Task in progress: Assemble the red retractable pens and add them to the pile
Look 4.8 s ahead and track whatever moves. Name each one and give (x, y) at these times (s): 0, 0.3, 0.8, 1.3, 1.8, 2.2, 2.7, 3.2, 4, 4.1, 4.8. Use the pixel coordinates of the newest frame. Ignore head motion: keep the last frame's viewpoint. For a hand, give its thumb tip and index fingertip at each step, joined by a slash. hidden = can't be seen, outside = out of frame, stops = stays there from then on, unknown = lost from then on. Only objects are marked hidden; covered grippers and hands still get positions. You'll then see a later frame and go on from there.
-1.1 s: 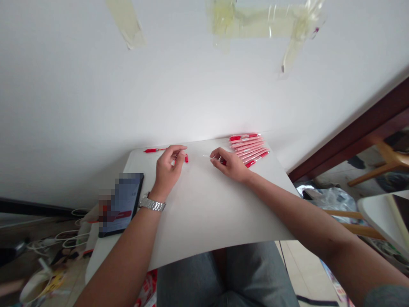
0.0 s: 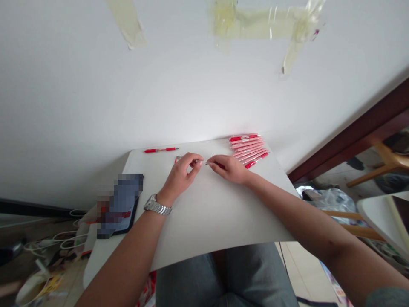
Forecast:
left hand: (202, 163)/(202, 162) (201, 163)/(198, 171) (201, 162)/(198, 171) (201, 163)/(202, 161) (200, 161)/(199, 166) (202, 165)/(206, 157) (202, 164)/(204, 161) (202, 164)/(204, 163) (199, 161)/(199, 164) (196, 158)/(194, 163) (194, 160)/(196, 155)

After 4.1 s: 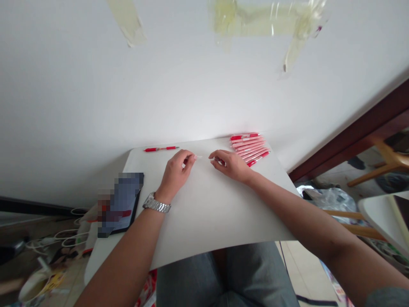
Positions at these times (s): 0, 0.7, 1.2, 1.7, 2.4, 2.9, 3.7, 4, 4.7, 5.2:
left hand: (196, 157)/(195, 161) (194, 159)/(197, 154) (203, 163)/(202, 158) (202, 164)/(203, 155) (207, 169)/(207, 157) (202, 166)/(203, 155) (192, 165)/(194, 158) (192, 165)/(194, 159) (194, 159)/(196, 156) (205, 164)/(205, 159)

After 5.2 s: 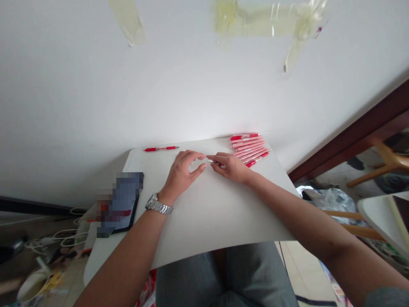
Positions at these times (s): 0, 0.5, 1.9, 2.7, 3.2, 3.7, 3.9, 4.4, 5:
clear pen barrel with red clip: (213, 161) (212, 163) (217, 154) stops
left hand: (205, 164)/(205, 159) (207, 165)/(207, 163) (196, 162)/(197, 158) (198, 165)/(199, 160) (198, 166)/(199, 160) (198, 165)/(199, 163) stops
right hand: (212, 165)/(205, 160) (211, 167)/(203, 163) (218, 154)/(215, 152) (218, 156)/(213, 153) (217, 156)/(213, 155) stops

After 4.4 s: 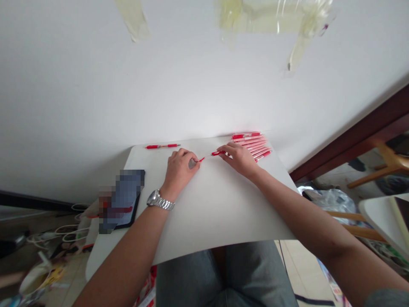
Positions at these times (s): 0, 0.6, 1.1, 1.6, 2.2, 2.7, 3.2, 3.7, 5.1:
left hand: (198, 163)/(197, 162) (200, 164)/(199, 162) (200, 164)/(203, 161) (198, 163)/(199, 161) (198, 163)/(199, 161) (198, 163)/(199, 161) (199, 163)/(200, 161) (210, 170)/(215, 169) (191, 154)/(192, 156)

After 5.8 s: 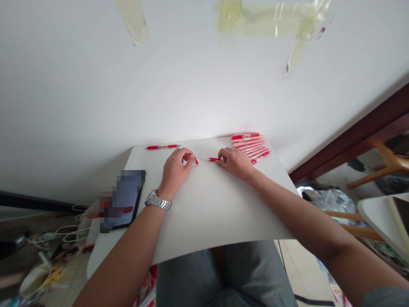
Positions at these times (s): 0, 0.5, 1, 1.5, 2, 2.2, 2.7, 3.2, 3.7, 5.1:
left hand: (192, 155)/(193, 157) (193, 155)/(193, 157) (192, 155)/(192, 157) (191, 155)/(191, 157) (191, 155)/(191, 157) (191, 155)/(191, 157) (191, 155)/(191, 157) (192, 155)/(194, 156) (200, 160)/(201, 157) (194, 168)/(197, 165)

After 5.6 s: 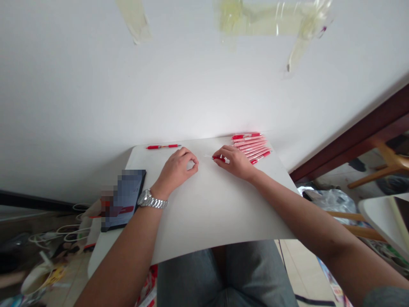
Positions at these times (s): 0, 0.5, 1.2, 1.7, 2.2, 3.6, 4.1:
left hand: (195, 164)/(197, 164) (195, 160)/(196, 159) (199, 161)/(202, 160) (193, 157)/(196, 154) (192, 157)/(194, 154) (195, 163)/(200, 162) (201, 165)/(203, 165)

